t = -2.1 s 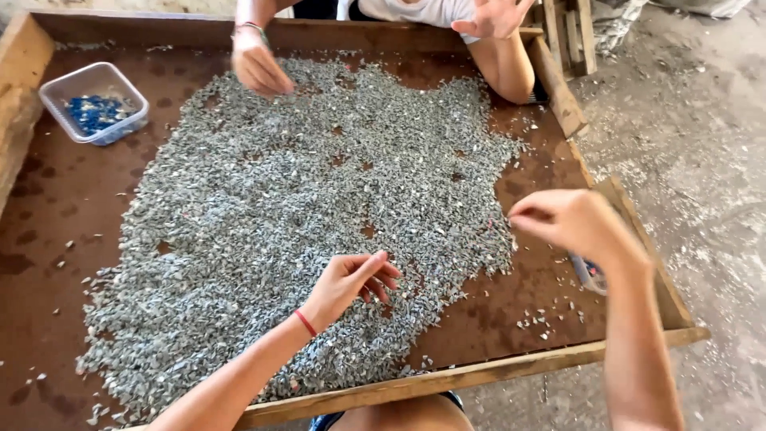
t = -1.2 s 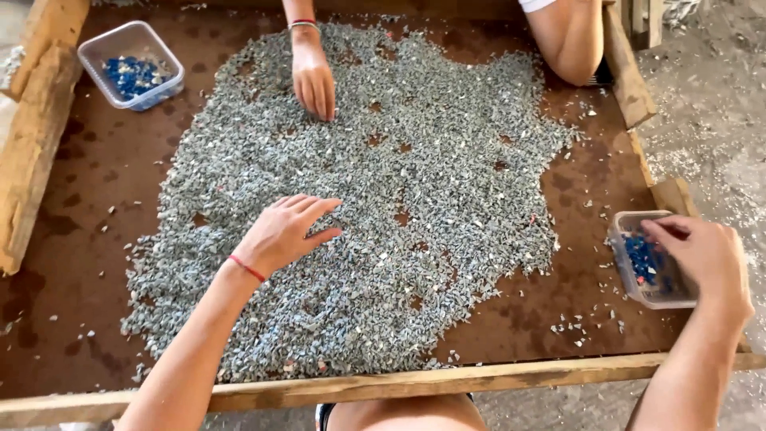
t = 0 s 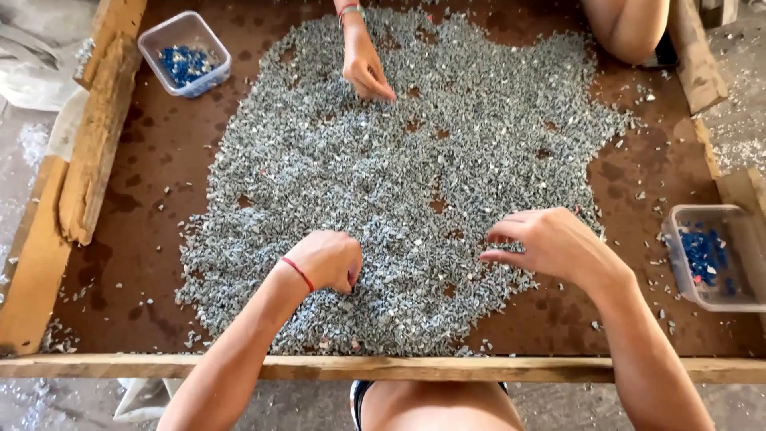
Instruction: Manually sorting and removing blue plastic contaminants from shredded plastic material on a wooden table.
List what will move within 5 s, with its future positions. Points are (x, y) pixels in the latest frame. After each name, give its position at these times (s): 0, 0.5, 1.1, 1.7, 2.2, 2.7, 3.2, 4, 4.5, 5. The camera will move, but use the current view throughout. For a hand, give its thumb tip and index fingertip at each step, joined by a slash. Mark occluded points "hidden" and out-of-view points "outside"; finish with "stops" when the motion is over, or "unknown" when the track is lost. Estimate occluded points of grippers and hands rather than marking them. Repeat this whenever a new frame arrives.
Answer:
left hand: (349, 290)/(353, 289) (353, 291)/(355, 290) (372, 267)/(370, 261) (376, 260)/(371, 259) (379, 255)/(371, 254) (385, 255)/(375, 254) (382, 248)/(377, 248) (378, 222)/(372, 223) (379, 226)/(376, 224) (404, 243)/(404, 240)
right hand: (486, 261)/(492, 246) (485, 261)/(494, 247) (462, 273)/(471, 264) (464, 268)/(475, 265) (465, 263)/(476, 260) (465, 264)/(479, 261) (464, 265)/(473, 264) (389, 257)/(390, 252) (418, 253)/(411, 252) (504, 236)/(498, 246)

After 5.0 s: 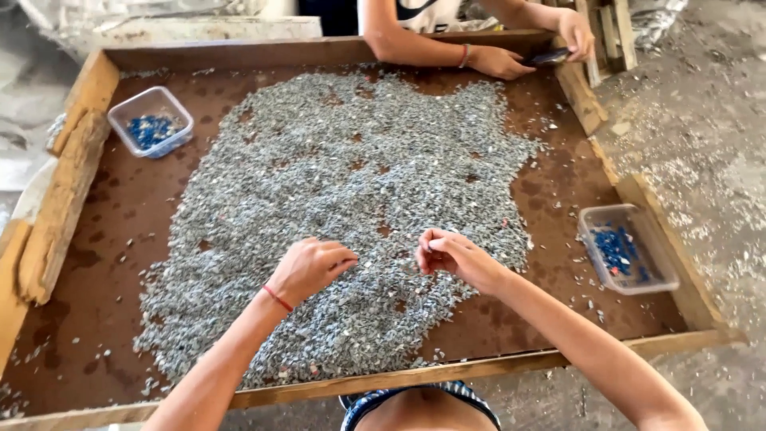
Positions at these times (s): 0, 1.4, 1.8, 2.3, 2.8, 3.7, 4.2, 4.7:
left hand: (351, 264)/(350, 262) (541, 213)/(532, 218) (542, 223)/(548, 237) (609, 254)/(602, 246) (625, 242)/(622, 242) (453, 309)/(456, 290) (261, 349)/(273, 330) (261, 356)/(264, 356)
right hand: (429, 244)/(426, 254) (580, 298)/(573, 289) (637, 292)/(629, 280) (661, 260)/(651, 254) outside (699, 376)/(656, 349) outside (469, 170)/(496, 125)

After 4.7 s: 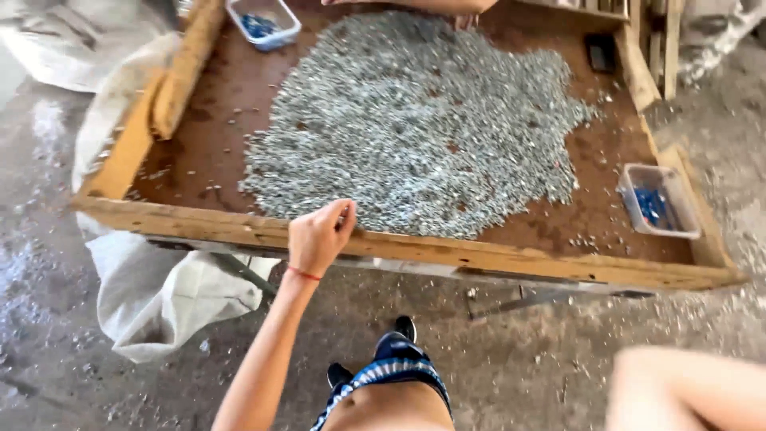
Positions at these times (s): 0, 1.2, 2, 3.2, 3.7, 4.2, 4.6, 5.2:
left hand: (350, 207)/(353, 207) (326, 207)/(336, 215) (430, 136)/(429, 138) (431, 147)/(431, 150) (456, 158)/(462, 159) (450, 157)/(458, 159) (456, 166)/(463, 168) (461, 166)/(467, 164)
right hand: (612, 6)/outside (536, 238)/(546, 250) (514, 227)/(515, 196) (514, 221)/(519, 196) (485, 155)/(483, 157) (490, 151)/(485, 149) (488, 147)/(484, 147) (476, 154)/(474, 150)

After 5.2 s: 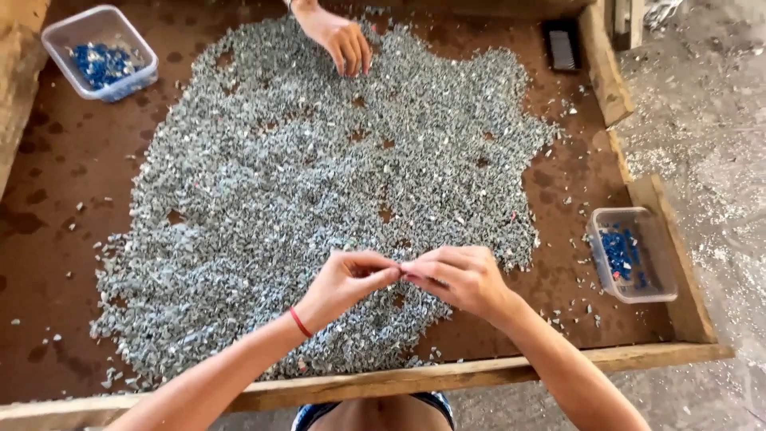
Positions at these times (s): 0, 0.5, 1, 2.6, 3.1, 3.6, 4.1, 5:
left hand: (396, 275)/(404, 268) (399, 283)/(403, 280) (393, 284)/(398, 308) (402, 307)/(397, 303) (268, 195)/(266, 197) (273, 206)/(270, 202) (267, 205)/(266, 204) (267, 186)/(269, 189)
right hand: (409, 275)/(406, 273) (403, 288)/(405, 283) outside (643, 213)/(635, 235) unknown

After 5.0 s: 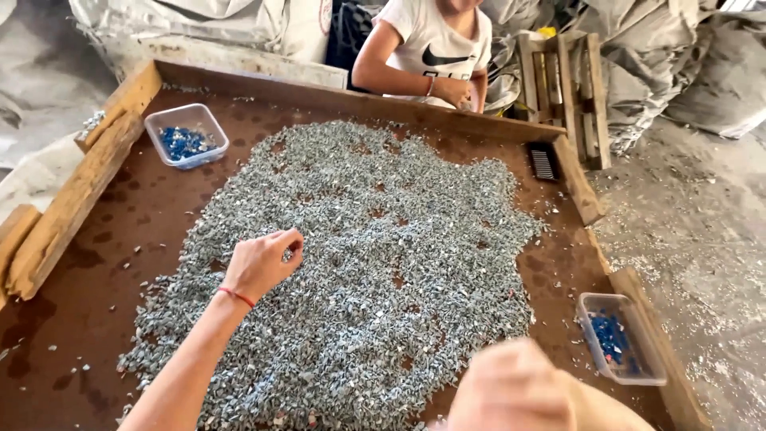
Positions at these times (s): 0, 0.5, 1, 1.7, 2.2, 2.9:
left hand: (299, 249)/(300, 251) (299, 241)/(299, 237) (287, 234)/(286, 230) (299, 246)/(295, 245) (370, 259)/(367, 254) (602, 320)/(597, 316)
right hand: (401, 365)/(384, 353) (347, 310)/(335, 302) (307, 309)/(310, 301) (348, 294)/(347, 289) (502, 320)/(503, 316) (641, 326)/(637, 323)

